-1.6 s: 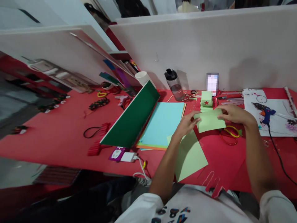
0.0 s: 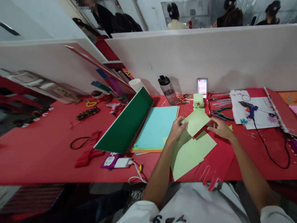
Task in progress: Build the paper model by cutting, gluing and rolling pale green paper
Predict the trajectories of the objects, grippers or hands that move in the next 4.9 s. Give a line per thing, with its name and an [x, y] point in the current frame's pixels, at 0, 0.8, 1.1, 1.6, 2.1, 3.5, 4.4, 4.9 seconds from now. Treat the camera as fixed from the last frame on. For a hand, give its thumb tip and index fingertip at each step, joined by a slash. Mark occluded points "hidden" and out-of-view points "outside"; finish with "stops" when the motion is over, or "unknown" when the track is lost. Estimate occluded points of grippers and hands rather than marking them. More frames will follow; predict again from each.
pale green paper piece: [196, 121] [201, 138] [201, 137] [200, 135] [200, 135] [201, 135] [202, 136] [199, 118]
left hand: [189, 122]/[185, 122] [197, 126]/[197, 127] [198, 128]/[199, 126] [197, 127]/[198, 124] [196, 124]/[196, 127] [199, 127]/[199, 124] [199, 127]/[200, 124] [196, 113]/[194, 111]
right hand: [207, 128]/[206, 123] [204, 128]/[198, 126] [206, 129]/[197, 126] [201, 128]/[199, 123] [202, 126]/[204, 129] [202, 127]/[200, 124] [203, 126]/[201, 125] [203, 108]/[203, 109]

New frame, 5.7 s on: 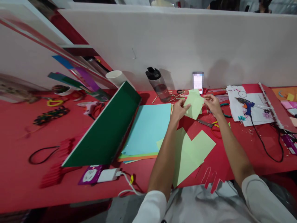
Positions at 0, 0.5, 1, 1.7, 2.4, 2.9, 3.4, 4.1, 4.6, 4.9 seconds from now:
pale green paper piece: [194, 105] [196, 107] [202, 115] [202, 121] [201, 117] [199, 114] [200, 112] [199, 111] [199, 107] [199, 106]
left hand: [190, 105]/[188, 103] [191, 107]/[187, 101] [195, 111]/[196, 107] [200, 112]/[199, 114] [199, 108]/[199, 109] [199, 108]/[198, 104] [199, 104]/[199, 104] [200, 106]/[198, 103] [199, 104]/[197, 102] [198, 102]/[197, 102]
right hand: [203, 100]/[204, 97] [204, 107]/[207, 109] [206, 105]/[204, 105] [200, 108]/[199, 109] [203, 107]/[199, 106] [201, 106]/[199, 104] [203, 104]/[200, 104] stops

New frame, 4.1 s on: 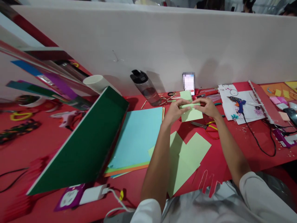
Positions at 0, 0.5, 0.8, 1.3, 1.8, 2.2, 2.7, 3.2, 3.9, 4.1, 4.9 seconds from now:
pale green paper piece: [191, 112] [191, 109] [191, 107] [190, 104] [191, 104] [192, 104] [191, 104] [191, 104] [189, 105] [188, 105] [188, 107]
left hand: [193, 107]/[190, 104] [191, 106]/[189, 103] [190, 103]/[189, 103] [190, 104]/[189, 101] [191, 107]/[188, 104] [193, 108]/[192, 111] [193, 109]/[193, 106] [193, 109]/[194, 106] [190, 106]/[191, 103] stops
right hand: [193, 106]/[192, 104] [193, 106]/[192, 103] [194, 106]/[192, 103] [194, 105]/[193, 101] [193, 105]/[193, 100] [192, 107]/[192, 98] [193, 103]/[192, 98] [189, 108]/[187, 103] [189, 107]/[187, 103] [188, 106]/[186, 104] [189, 107]/[183, 106]

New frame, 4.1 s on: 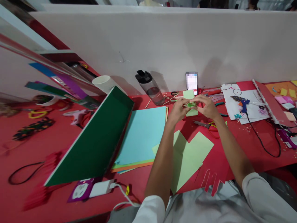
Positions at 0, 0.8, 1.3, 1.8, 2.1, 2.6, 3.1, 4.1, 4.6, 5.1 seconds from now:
pale green paper piece: [191, 105] [190, 106] [192, 102] [192, 105] [192, 105] [193, 106] [193, 108] [193, 112] [191, 123] [191, 122]
left hand: [194, 106]/[195, 102] [190, 108]/[194, 102] [189, 105]/[191, 101] [190, 109]/[191, 104] [190, 109]/[192, 104] [190, 110]/[190, 111] [190, 112]/[191, 112] [189, 117]/[190, 117] [186, 126]/[188, 126] [185, 126]/[186, 126]
right hand: [191, 106]/[189, 104] [192, 107]/[186, 105] [200, 95]/[198, 91] [201, 103]/[200, 101] [201, 106]/[200, 102] [201, 106]/[201, 104] [201, 108]/[201, 107] [202, 115]/[200, 113] [231, 102]/[232, 102] unknown

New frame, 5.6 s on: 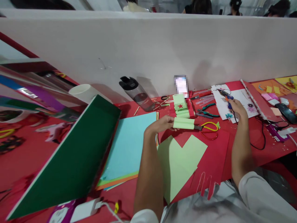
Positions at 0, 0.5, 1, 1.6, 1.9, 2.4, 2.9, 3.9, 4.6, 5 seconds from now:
pale green paper piece: [184, 124] [186, 118] [190, 115] [191, 117] [191, 117] [191, 117] [192, 117] [190, 115] stops
blue hot glue gun: [228, 97] [215, 92] [202, 99] [195, 104] [192, 106] [191, 106] [191, 105] [195, 105] [197, 105] [198, 104]
left hand: [177, 128]/[179, 129] [182, 124]/[183, 124] [186, 121]/[189, 117] [185, 121]/[188, 110] [185, 121]/[189, 111] [185, 120]/[189, 112] [185, 121]/[188, 110] [186, 119]/[189, 113] stops
right hand: [228, 100]/[228, 105] [218, 102]/[218, 98] [204, 104]/[207, 105] [195, 112]/[201, 110] [193, 112]/[201, 110] [192, 112]/[201, 110] [192, 111]/[203, 110] [196, 111]/[200, 110] [198, 111]/[202, 107] [198, 109]/[205, 108]

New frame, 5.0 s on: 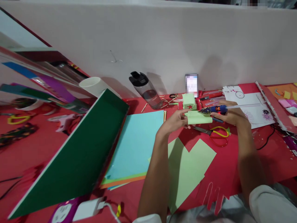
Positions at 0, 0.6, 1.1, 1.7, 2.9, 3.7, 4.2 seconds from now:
blue hot glue gun: [217, 110] [220, 109] [220, 110] [221, 109] [224, 109] [223, 110] [221, 110]
right hand: [210, 113]/[218, 112] [214, 112]/[221, 112] [214, 113]/[221, 113] [215, 112]/[224, 112] [218, 111]/[227, 112] [217, 113]/[226, 113] [214, 114]/[224, 113]

